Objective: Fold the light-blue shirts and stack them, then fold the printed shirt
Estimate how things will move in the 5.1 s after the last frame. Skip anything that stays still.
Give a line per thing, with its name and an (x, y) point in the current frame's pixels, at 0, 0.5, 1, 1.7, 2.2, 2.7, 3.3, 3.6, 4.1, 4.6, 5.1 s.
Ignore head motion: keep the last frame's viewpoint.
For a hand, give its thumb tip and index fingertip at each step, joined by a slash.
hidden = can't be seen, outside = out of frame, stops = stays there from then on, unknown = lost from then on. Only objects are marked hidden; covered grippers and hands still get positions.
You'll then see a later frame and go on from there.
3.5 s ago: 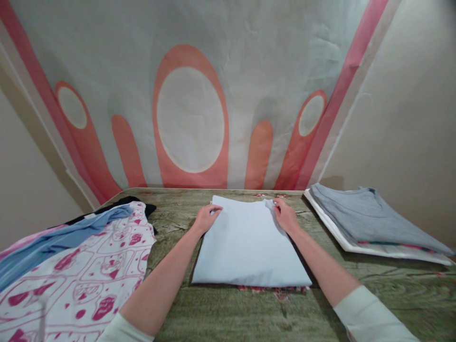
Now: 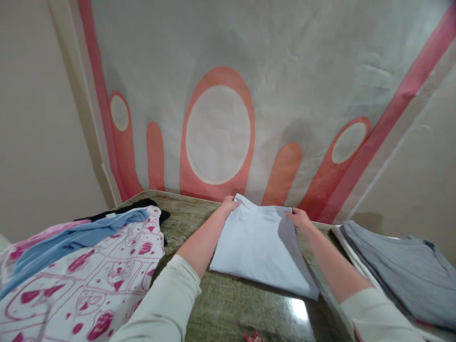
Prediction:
light-blue T-shirt: (261, 247) (275, 251) outside (264, 314) (260, 308) (260, 302) (265, 296) (261, 293) (247, 296) (255, 317) (256, 319)
left hand: (242, 204)/(241, 202) (248, 215)/(247, 210) outside (243, 315)/(244, 276) (242, 292)/(243, 273) (258, 278)/(256, 269) (281, 264)/(283, 264) (230, 210)/(234, 211) (200, 203)/(200, 199) (249, 231)/(248, 229) (243, 227)/(238, 211)
right hand: (285, 213)/(283, 213) (354, 240)/(338, 229) unknown

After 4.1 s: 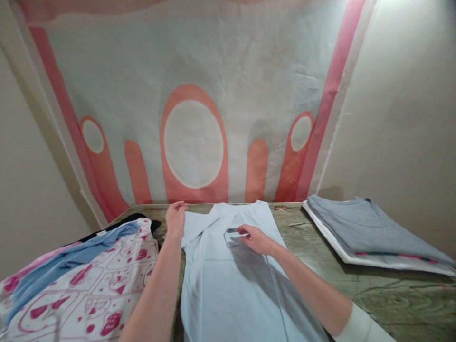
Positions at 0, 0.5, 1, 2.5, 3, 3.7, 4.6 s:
light-blue T-shirt: (237, 272) (244, 284) (244, 285) (238, 277) (233, 273) (235, 272) (233, 268)
left hand: (186, 206)/(187, 202) (235, 221)/(234, 221) (229, 220)/(223, 207) (206, 230)/(202, 222) (182, 230)/(179, 224) (178, 223)/(180, 223) (179, 218)/(179, 217)
right hand: (241, 239)/(236, 233) (286, 317)/(290, 318) (289, 313)/(292, 324) unknown

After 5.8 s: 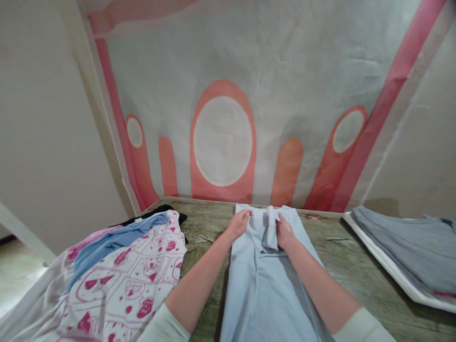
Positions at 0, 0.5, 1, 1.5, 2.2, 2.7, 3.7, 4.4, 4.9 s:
light-blue T-shirt: (269, 274) (272, 265) (275, 260) (277, 265) (278, 264) (276, 262) (276, 265) (278, 268) (284, 282)
left hand: (248, 214)/(253, 212) (241, 212)/(243, 206) (242, 201)/(245, 201) (241, 203)/(244, 200) (241, 204)/(244, 204) (240, 202)/(241, 203) (248, 216)/(246, 207) (248, 216)/(249, 210) (265, 240)/(261, 227)
right hand: (275, 213)/(263, 218) (269, 217)/(265, 212) (278, 223)/(274, 212) (284, 219)/(282, 215) (286, 219)/(282, 212) (285, 217)/(283, 212) (288, 217)/(288, 209) (294, 217)/(296, 210) (299, 240)/(293, 225)

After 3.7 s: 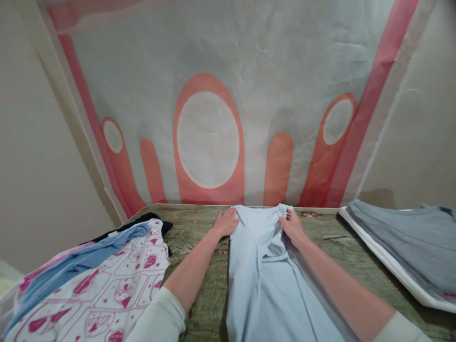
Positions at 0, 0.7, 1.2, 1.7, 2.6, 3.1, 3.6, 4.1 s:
light-blue T-shirt: (271, 272) (273, 276) (280, 292) (277, 296) (283, 339) (277, 336) (277, 326) (282, 310)
left hand: (239, 219)/(237, 210) (238, 220)/(239, 214) (256, 246)/(252, 231) (252, 234)/(251, 223) outside/(230, 325) outside/(224, 319) outside/(225, 315) outside/(222, 307)
right hand: (281, 218)/(280, 209) (288, 218)/(290, 209) (294, 243)/(287, 227) (304, 236)/(297, 227) outside outside (282, 287)/(282, 260) (275, 250)/(275, 234)

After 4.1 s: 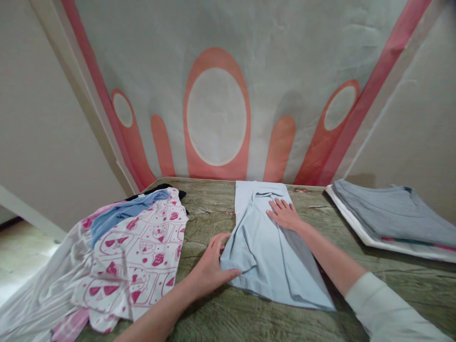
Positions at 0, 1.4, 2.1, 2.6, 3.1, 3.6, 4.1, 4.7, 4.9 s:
light-blue T-shirt: (271, 245) (267, 241) (266, 231) (266, 231) (267, 232) (265, 232) (267, 235) (267, 244) (268, 243)
left hand: (235, 274)/(232, 238) (222, 267)/(234, 238) (227, 280)/(236, 279) (229, 279)/(242, 270) (225, 278)/(234, 275) (223, 284)/(235, 282) (255, 253)/(260, 241) (266, 243)/(265, 227) (266, 244)/(265, 228)
right hand: (269, 212)/(270, 202) (250, 226)/(247, 216) (269, 260)/(262, 244) (269, 268)/(264, 270) (269, 272)/(265, 273) (272, 278)/(265, 279) (275, 284)/(266, 285) (262, 221)/(254, 219) (252, 215)/(246, 208)

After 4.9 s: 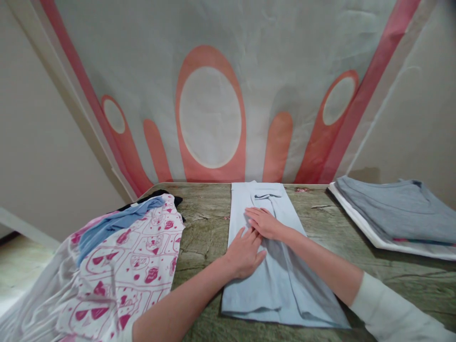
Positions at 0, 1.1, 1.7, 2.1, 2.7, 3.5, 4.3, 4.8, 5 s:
light-blue T-shirt: (269, 251) (268, 260) (266, 242) (268, 241) (268, 238) (267, 233) stops
left hand: (267, 253)/(266, 234) (258, 273)/(253, 246) (254, 222)/(251, 211) (241, 206)/(236, 198) (245, 191)/(242, 185) (235, 183)/(233, 183) (233, 182)/(231, 179) (245, 191)/(243, 184) (245, 190)/(241, 184)
right hand: (251, 220)/(245, 213) (260, 250)/(257, 231) (264, 213)/(265, 201) (272, 207)/(274, 199) (274, 193)/(275, 188) (281, 183)/(281, 183) (284, 182)/(284, 179) (274, 182)/(271, 177) (255, 197)/(252, 189)

